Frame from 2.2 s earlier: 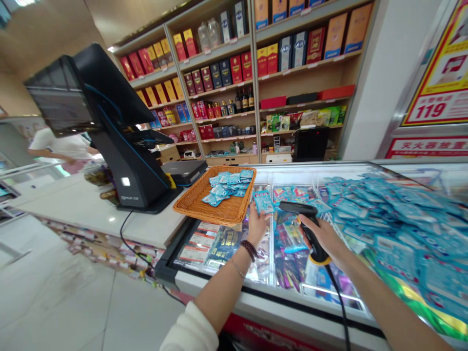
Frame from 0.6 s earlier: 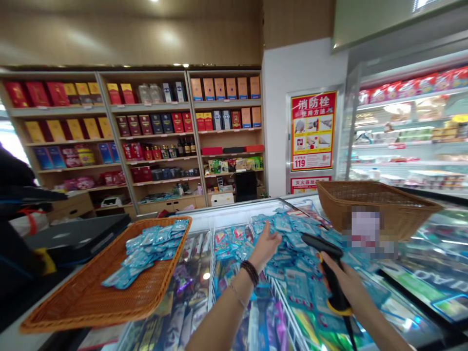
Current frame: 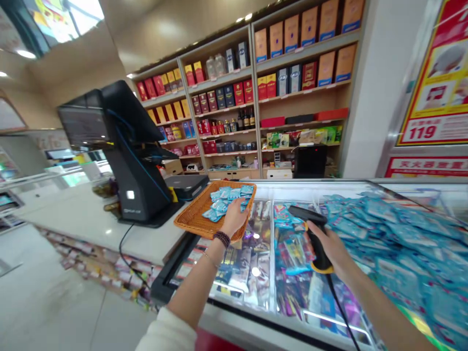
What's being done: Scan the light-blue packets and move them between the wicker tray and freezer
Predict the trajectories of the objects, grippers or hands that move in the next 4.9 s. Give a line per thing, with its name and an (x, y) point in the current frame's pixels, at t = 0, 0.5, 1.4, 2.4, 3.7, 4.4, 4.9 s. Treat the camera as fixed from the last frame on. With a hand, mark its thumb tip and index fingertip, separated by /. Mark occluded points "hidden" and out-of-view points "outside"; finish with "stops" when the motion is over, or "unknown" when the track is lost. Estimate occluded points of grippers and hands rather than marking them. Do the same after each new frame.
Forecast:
black and yellow barcode scanner: (314, 232) (311, 238) (313, 240) (307, 245) outside (313, 228) (306, 239)
light-blue packet: (212, 214) (220, 213) (272, 219) (271, 219) hidden hidden hidden
left hand: (248, 209)/(247, 200) (225, 221)/(215, 212) (274, 222)/(270, 218) (268, 220)/(270, 222) (370, 232)/(364, 212) (236, 210)/(236, 205) (226, 219)/(224, 215)
right hand: (303, 221)/(305, 229) (299, 227)/(301, 234) (302, 229)/(302, 235) (296, 235)/(298, 248) outside (302, 217)/(306, 226) (297, 230)/(298, 237)

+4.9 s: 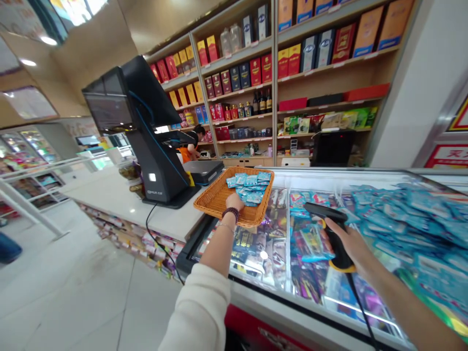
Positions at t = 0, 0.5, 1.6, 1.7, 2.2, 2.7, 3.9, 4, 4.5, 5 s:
black and yellow barcode scanner: (333, 228) (333, 229) (333, 226) (332, 226) (334, 227) (400, 234) (382, 221) (347, 218) (331, 226) (334, 228)
light-blue packet: (241, 196) hidden (289, 207) (290, 206) (290, 207) (302, 214) hidden hidden hidden hidden
light-blue packet: hidden (254, 199) (254, 199) (254, 199) (254, 199) (254, 199) (254, 199) (254, 199) (252, 198) (271, 184)
right hand: (322, 218)/(322, 225) (321, 219)/(322, 226) (323, 227)/(334, 243) (323, 227)/(334, 243) (324, 227)/(335, 244) (381, 224)/(389, 240) (367, 210)/(367, 220) (335, 207)/(338, 218) (320, 216)/(319, 222) (322, 217)/(322, 224)

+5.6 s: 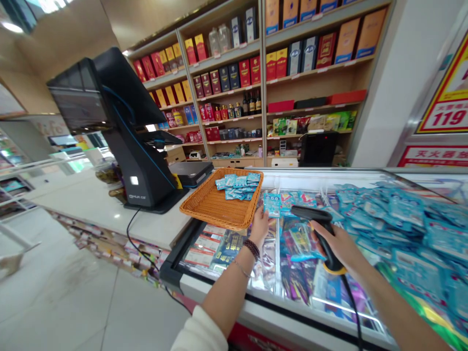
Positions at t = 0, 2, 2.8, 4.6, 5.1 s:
black and yellow barcode scanner: (321, 229) outside (307, 218) (317, 222) (318, 222)
light-blue packet: hidden hidden hidden (237, 184) (279, 203)
left hand: (273, 208)/(271, 209) (396, 207)/(384, 194) (242, 201)/(237, 188) (239, 188)/(236, 191) (283, 211)/(280, 208)
right hand: (309, 221)/(314, 235) outside (297, 208)/(302, 219) (308, 212)/(309, 222) (309, 212)/(311, 223)

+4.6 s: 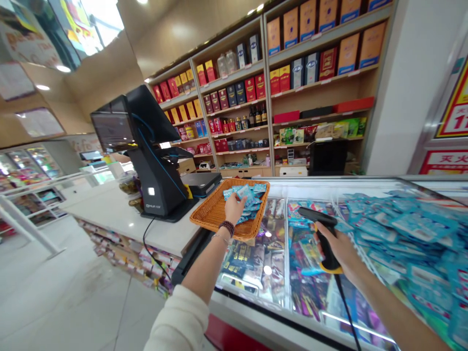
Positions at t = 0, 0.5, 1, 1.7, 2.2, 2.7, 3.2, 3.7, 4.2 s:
black and yellow barcode scanner: (323, 232) (324, 233) (321, 232) (396, 238) outside (421, 237) (317, 229) (328, 232) (331, 233)
light-blue packet: (244, 194) (286, 213) (287, 215) (303, 215) hidden hidden hidden hidden hidden
light-blue packet: hidden (239, 217) (239, 217) (239, 217) (239, 217) (239, 217) (241, 216) (241, 210) (287, 213)
left hand: (246, 198)/(243, 200) (290, 221)/(287, 218) (285, 222)/(287, 220) (302, 216)/(294, 216) (397, 209)/(384, 201) (315, 197)/(314, 192) (243, 217)/(237, 209) (244, 215)/(239, 202) (285, 214)/(281, 209)
right hand: (313, 222)/(315, 232) (314, 222)/(318, 234) (310, 224)/(316, 240) (380, 223)/(381, 235) outside (403, 221)/(404, 234) (308, 221)/(311, 230) (319, 224)/(319, 230) (321, 223)/(321, 229)

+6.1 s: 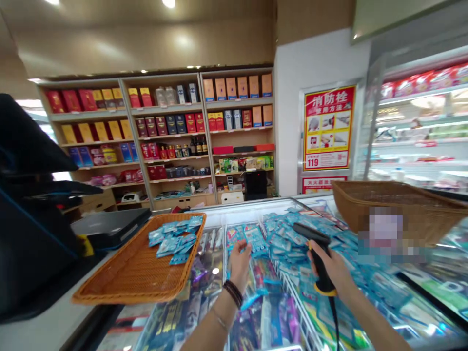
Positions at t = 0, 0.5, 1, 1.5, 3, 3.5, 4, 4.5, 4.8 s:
black and yellow barcode scanner: (317, 251) (356, 257) (295, 246) (237, 260) (246, 262) (245, 260) (247, 260) (243, 263) (243, 263)
light-blue packet: hidden hidden hidden hidden (178, 259) (186, 232) (203, 240) (219, 248) (219, 248)
left hand: (252, 242)/(247, 243) (289, 222)/(283, 220) (233, 227)/(232, 223) (179, 263)/(178, 243) (176, 272)/(169, 261) (181, 245)/(178, 235) unknown
right hand: (306, 239)/(309, 250) (341, 245)/(347, 258) (286, 237)/(287, 245) (229, 252)/(234, 260) (238, 254)/(241, 260) (238, 253)/(242, 262) (239, 253)/(242, 261) (235, 258)/(239, 270) (235, 258)/(239, 270)

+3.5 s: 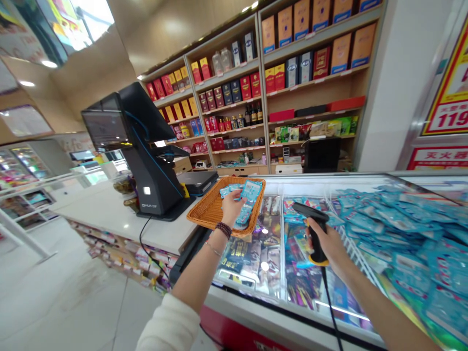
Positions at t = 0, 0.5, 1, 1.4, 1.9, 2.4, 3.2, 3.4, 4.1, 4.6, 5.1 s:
black and yellow barcode scanner: (314, 226) (317, 227) (312, 228) (312, 228) (376, 230) outside (330, 219) (310, 223) (320, 228) (322, 228) (316, 232)
light-blue packet: (251, 191) (265, 200) (280, 210) (281, 210) (306, 215) (388, 205) hidden hidden hidden hidden hidden
light-blue packet: hidden (241, 214) (241, 214) (241, 214) (241, 214) (241, 214) (243, 211) (243, 210) (241, 206) (283, 216) (280, 216)
right hand: (307, 218)/(308, 227) (309, 218)/(310, 227) (303, 221)/(306, 233) (303, 221)/(306, 233) (363, 216)/(368, 230) outside (319, 209)/(323, 221) (300, 215)/(303, 224) (310, 219)/(312, 228) (313, 219)/(313, 225) (306, 222)/(308, 232)

